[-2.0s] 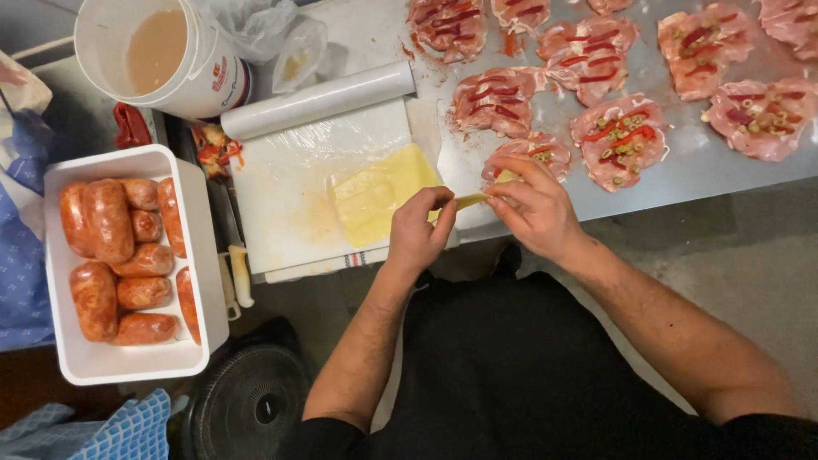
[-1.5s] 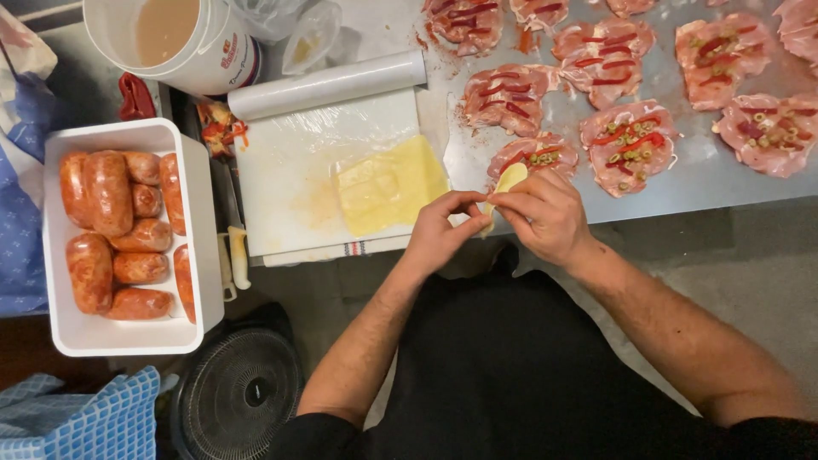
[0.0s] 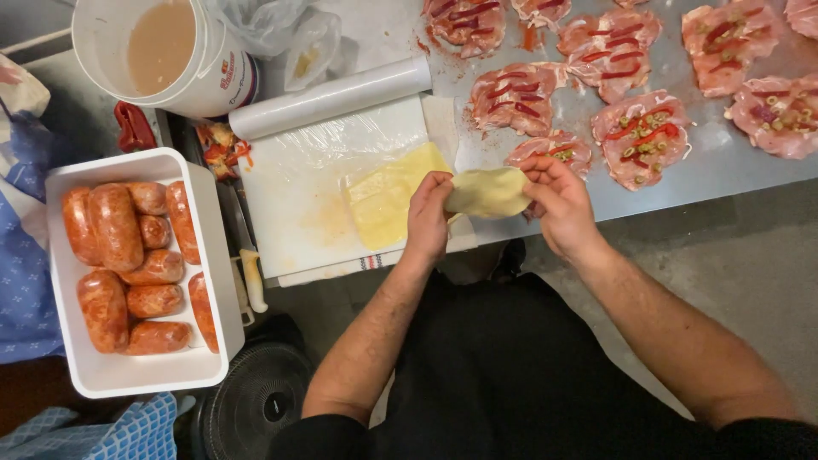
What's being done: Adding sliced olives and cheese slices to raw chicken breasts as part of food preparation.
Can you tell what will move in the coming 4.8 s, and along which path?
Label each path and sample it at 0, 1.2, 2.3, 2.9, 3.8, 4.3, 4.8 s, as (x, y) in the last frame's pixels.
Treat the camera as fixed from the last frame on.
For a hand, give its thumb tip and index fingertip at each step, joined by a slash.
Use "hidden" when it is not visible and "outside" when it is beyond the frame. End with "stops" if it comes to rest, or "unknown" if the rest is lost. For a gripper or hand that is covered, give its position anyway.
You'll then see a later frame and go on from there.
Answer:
yellow cheese slice: (488, 193) (471, 208) (542, 167) (554, 162) stops
left hand: (445, 184)/(455, 184) (457, 199)/(459, 190) (538, 178)/(522, 181) (569, 188)/(556, 158) (449, 195)/(440, 180) (445, 199)/(435, 184) (452, 184)/(441, 172)
right hand: (524, 186)/(523, 165) (463, 232)/(467, 216) (567, 159)/(582, 142) (576, 180)/(571, 154) (459, 189)/(462, 173) (456, 177)/(463, 170) (455, 168)/(454, 167)

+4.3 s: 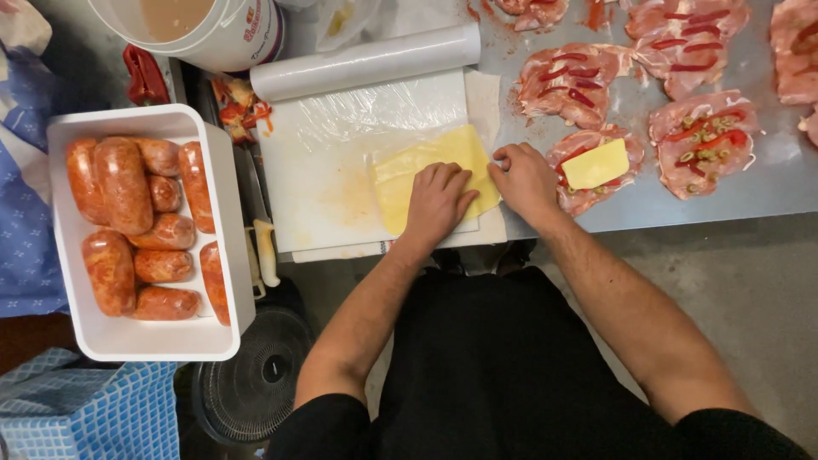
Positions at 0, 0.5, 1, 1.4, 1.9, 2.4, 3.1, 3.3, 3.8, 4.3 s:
yellow cheese slice: (428, 156) (428, 156) (431, 155) (431, 154) (396, 151) (458, 184) (637, 199) (678, 199) (706, 159) (709, 141)
left hand: (478, 191)/(469, 174) (487, 177)/(477, 162) (474, 174)/(465, 173) (464, 169)/(459, 167) (366, 146)/(369, 145) (433, 161)/(438, 156) (616, 212)/(624, 196) (666, 204)/(674, 196) (711, 156)/(704, 149) (709, 151)/(701, 137)
right hand: (491, 168)/(498, 161) (493, 159)/(492, 158) (489, 158)/(488, 158) (483, 167)/(485, 161) (486, 165)/(494, 146) (482, 178)/(479, 175) (653, 228)/(690, 192) (709, 215)/(728, 191) (761, 144)/(758, 132) (747, 133)/(759, 118)

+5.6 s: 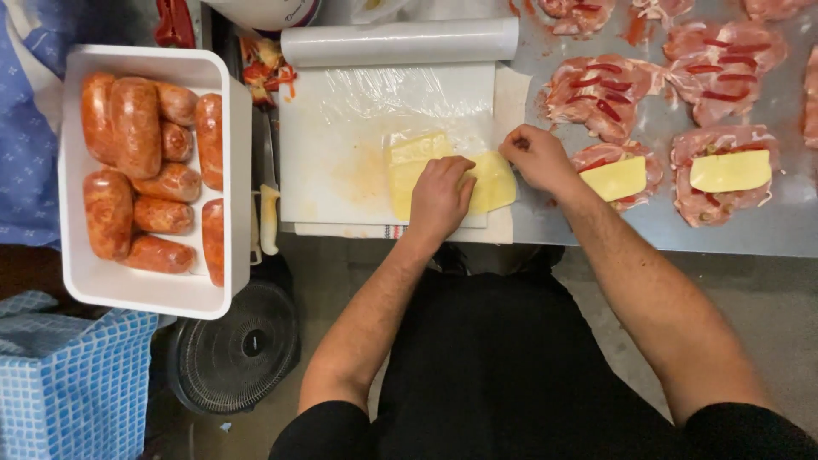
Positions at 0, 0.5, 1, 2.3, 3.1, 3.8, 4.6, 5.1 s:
yellow cheese slice: (489, 181) (485, 193) (446, 208) (791, 232) (785, 202) (791, 215) outside outside
clear plastic cheese sheet: (467, 147) (480, 158) (442, 174) stops
left hand: (472, 179)/(473, 166) (474, 173)/(475, 167) (455, 196)/(455, 187) (789, 246)/(794, 228) (787, 175)/(782, 194) outside outside outside
right hand: (503, 147)/(506, 147) (507, 140)/(506, 145) (501, 165)/(503, 146) outside outside (815, 238)/outside outside outside

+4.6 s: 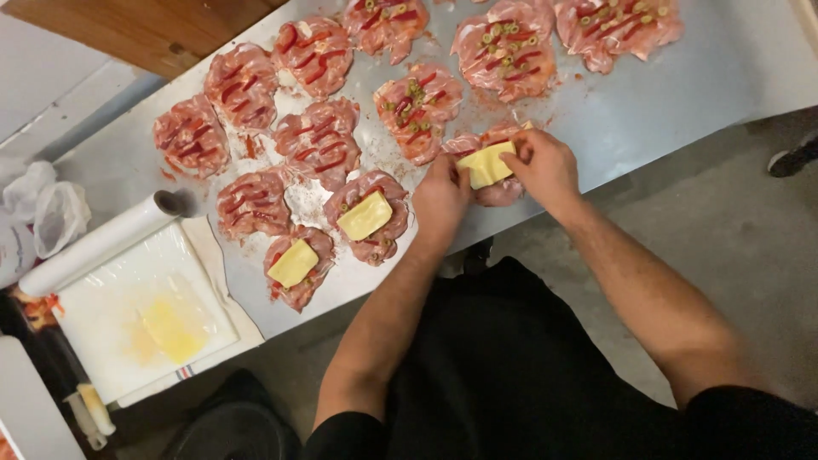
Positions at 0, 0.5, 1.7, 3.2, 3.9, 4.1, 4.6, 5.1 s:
yellow cheese slice: (173, 328) (173, 328) (173, 328) (142, 351) (126, 357) (88, 398) (84, 414) (104, 366)
clear plastic cheese sheet: (183, 319) (183, 319) (183, 319) (155, 334) (179, 333) (150, 340) (29, 229) (58, 232)
left hand: (466, 171)/(453, 170) (420, 235)/(412, 228) (156, 336)/(145, 329) (123, 334)/(120, 334) (91, 387)/(90, 382) (60, 422)/(61, 417) (55, 433)/(63, 427) (75, 386)/(79, 381)
right hand: (505, 159)/(514, 141) (468, 217)/(476, 169) (206, 346)/(193, 325) (139, 318)/(136, 316) (171, 329)/(167, 311) (137, 340)/(141, 331) (45, 235)/(40, 221) (52, 311)/(54, 295)

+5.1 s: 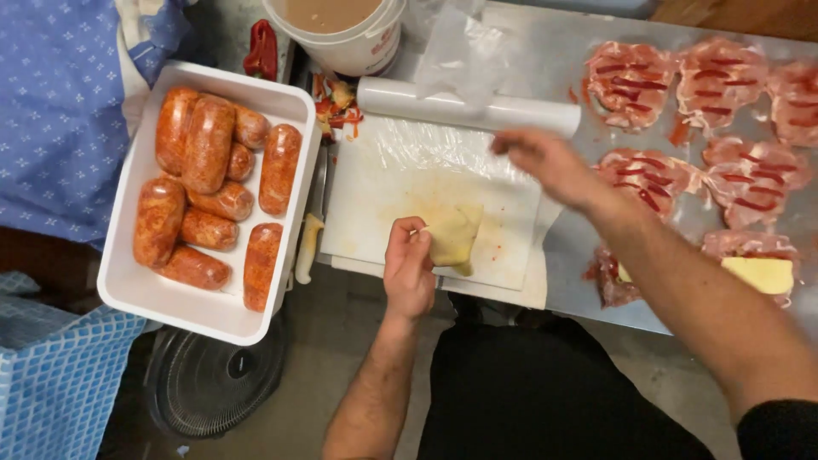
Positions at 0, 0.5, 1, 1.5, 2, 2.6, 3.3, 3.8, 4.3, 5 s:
yellow cheese slice: (452, 238) (605, 245) (790, 324) (775, 324) (651, 274) (512, 249) (497, 268) (511, 271) (523, 242) (550, 268)
yellow cheese slice: hidden hidden hidden hidden hidden hidden hidden hidden (476, 250) (428, 248)
left hand: (419, 238)/(419, 234) (571, 233)/(561, 206) (745, 312)/(759, 278) (756, 320)/(760, 289) (675, 312)/(651, 265) (498, 262)/(513, 225) (485, 261)/(491, 241) (489, 247)/(496, 238) (478, 267)/(476, 270) (486, 238)/(487, 225)
right hand: (512, 158)/(497, 140) (634, 243)/(631, 243) outside (815, 310)/(791, 307) (659, 263)/(649, 266) (532, 247)/(536, 233) (504, 257)/(501, 254) (508, 239)/(504, 242) (541, 212)/(536, 212) (559, 260)/(556, 223)

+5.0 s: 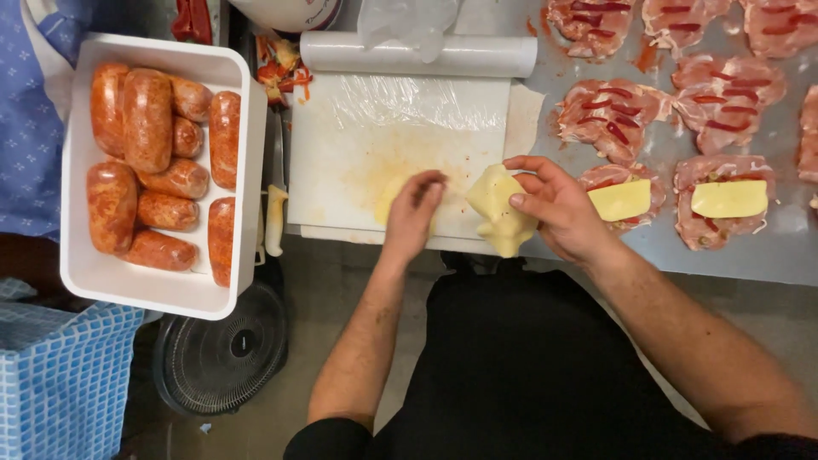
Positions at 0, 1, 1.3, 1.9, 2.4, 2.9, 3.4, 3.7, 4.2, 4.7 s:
yellow cheese slice: (502, 210) (682, 237) (782, 249) outside outside (811, 131) outside outside outside hidden
yellow cheese slice: (390, 202) (390, 202) (390, 202) (390, 202) (390, 202) (390, 202) (390, 202) (390, 202) (390, 202) (421, 207)
left hand: (438, 186)/(441, 173) (745, 228)/(744, 227) outside outside outside outside outside (794, 135)/(795, 111) (501, 247)/(487, 240) (407, 195)/(416, 188)
right hand: (510, 200)/(507, 162) (736, 252)/(739, 218) outside outside outside outside outside outside (721, 278)/(718, 262) (554, 285)/(548, 268)

